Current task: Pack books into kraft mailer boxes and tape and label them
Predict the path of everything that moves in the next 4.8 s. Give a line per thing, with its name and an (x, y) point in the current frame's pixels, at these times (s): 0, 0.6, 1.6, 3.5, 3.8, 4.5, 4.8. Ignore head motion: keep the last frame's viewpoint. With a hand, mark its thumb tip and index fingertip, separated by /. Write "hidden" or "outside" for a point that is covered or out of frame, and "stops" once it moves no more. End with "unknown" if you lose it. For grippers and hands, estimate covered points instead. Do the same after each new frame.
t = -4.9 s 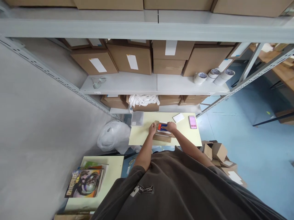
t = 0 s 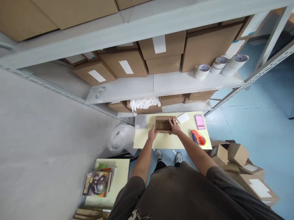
bubble-wrapped book: (141, 121) (141, 121) (130, 123) (157, 137) (152, 132) stops
left hand: (159, 132)/(154, 124) (152, 131)/(149, 125) (134, 127)/(134, 126) (156, 132)/(157, 127) (153, 129)/(149, 121) (155, 133)/(156, 132) (153, 130)/(150, 125)
right hand: (169, 135)/(169, 119) (154, 127)/(155, 121) (138, 124)/(141, 120) (164, 124)/(163, 121) (173, 123)/(174, 118) (166, 133)/(167, 126) (167, 129)/(168, 125)

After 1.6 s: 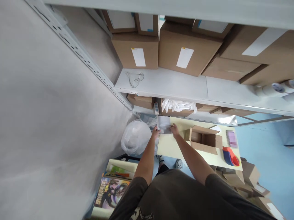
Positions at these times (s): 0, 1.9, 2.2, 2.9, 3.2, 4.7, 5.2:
orange and blue tape dispenser: (231, 157) (231, 157) (231, 157) (231, 157) (231, 157) (229, 153) (221, 151)
bubble-wrapped book: (164, 125) (243, 164) (249, 161) (249, 161) (249, 161) hidden hidden
left hand: (163, 129)/(161, 128) (195, 142)/(195, 137) (191, 138)/(186, 128) (190, 143)/(190, 141) (189, 139)/(185, 131) (192, 135)/(187, 131) (191, 135)/(186, 130)
right hand: (168, 126)/(169, 123) (205, 135)/(203, 131) (217, 137)/(216, 130) (207, 146)/(206, 138) (207, 142)/(206, 137) (229, 154)/(231, 148) (223, 156)/(224, 153)

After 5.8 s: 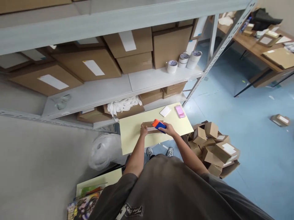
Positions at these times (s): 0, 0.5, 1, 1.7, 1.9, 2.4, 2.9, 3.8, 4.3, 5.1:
orange and blue tape dispenser: (159, 125) (155, 129) (162, 130) (159, 128) (158, 127) (157, 127) (157, 128) (156, 126) (154, 126) (153, 126)
left hand: (146, 126)/(142, 124) (148, 125)/(150, 124) (159, 128)/(159, 127) (158, 123)/(157, 125) (156, 122)/(156, 125) (155, 124)/(155, 124) (151, 122)/(152, 124) (133, 126)/(135, 129) (136, 126)/(137, 131) (145, 125)/(147, 126)
right hand: (160, 128)/(162, 127) (158, 132)/(159, 129) (164, 134)/(164, 129) (163, 131)/(163, 125) (161, 131)/(163, 126) (160, 131)/(161, 125) (161, 130)/(161, 126) (158, 125)/(164, 125) (155, 125)/(162, 125) (152, 126)/(159, 125)

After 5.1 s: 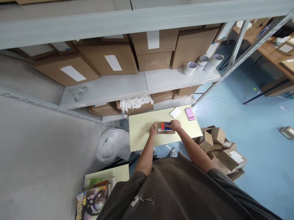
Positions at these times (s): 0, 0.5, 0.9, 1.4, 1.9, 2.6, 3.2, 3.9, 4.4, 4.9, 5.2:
small kraft mailer box: (164, 128) (164, 127) (159, 125) (150, 127) (168, 127) (166, 126) (159, 129) (174, 130) (174, 130) (164, 128) (160, 130)
orange and blue tape dispenser: (166, 126) (188, 128) (176, 124) (150, 124) (170, 125) (185, 128) (161, 127) (185, 130) (198, 133) (175, 129) (161, 127)
left hand: (155, 125)/(156, 125) (156, 124)/(156, 124) (148, 123)/(150, 125) (142, 120)/(141, 117) (162, 122)/(159, 119) (160, 122)/(158, 119) (150, 126)/(148, 124) (166, 127)/(164, 125) (167, 128)/(165, 126) (154, 126)/(151, 125) (152, 122)/(153, 122)
right hand: (164, 126)/(170, 126) (186, 126)/(192, 128) (173, 123)/(180, 125) (148, 123)/(155, 122) (168, 124)/(175, 122) (184, 127)/(191, 128) (160, 127)/(166, 125) (188, 131)/(192, 131) (201, 134)/(205, 134) (179, 130)/(181, 129) (163, 127)/(167, 127)

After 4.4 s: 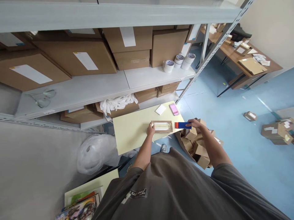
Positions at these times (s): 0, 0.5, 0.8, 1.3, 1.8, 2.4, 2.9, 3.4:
small kraft mailer box: (162, 126) (151, 127) (147, 129) (145, 129) (146, 127) (146, 127) (146, 127) (142, 121)
orange and blue tape dispenser: (182, 125) (161, 125) (147, 125) (144, 125) (163, 123) stops
left hand: (154, 125)/(152, 124) (140, 126)/(138, 125) (138, 121)/(139, 121) (136, 122)/(139, 123) (137, 123)/(138, 122) (137, 123)/(138, 123) (137, 123)/(140, 124) (142, 129)/(136, 125)
right hand: (185, 126)/(188, 126) (164, 124)/(167, 124) (149, 124)/(153, 124) (146, 125)/(151, 124) (162, 123)/(166, 122) (164, 126)/(164, 123) (151, 124)/(150, 125) (147, 132)/(148, 124)

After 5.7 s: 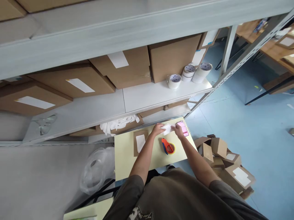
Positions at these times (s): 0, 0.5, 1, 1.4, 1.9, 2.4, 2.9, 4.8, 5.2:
folded strip of white labels: (167, 129) (173, 128) (176, 125) (172, 127) stops
single white label: hidden hidden (170, 132) (148, 138) (143, 144) (144, 144) (156, 158) hidden (112, 154)
left hand: (165, 130)/(164, 129) (168, 129)/(165, 129) (168, 125)/(167, 124) (153, 146)/(151, 142) (147, 151)/(146, 146) (149, 151)/(148, 147) (158, 154)/(156, 150) unknown
right hand: (171, 125)/(172, 126) (180, 127)/(181, 128) (178, 129)/(178, 129) (160, 139)/(158, 134) (154, 152)/(154, 152) (156, 153)/(156, 153) (158, 154)/(157, 154) (113, 127)/(118, 126) (120, 157)/(122, 157)

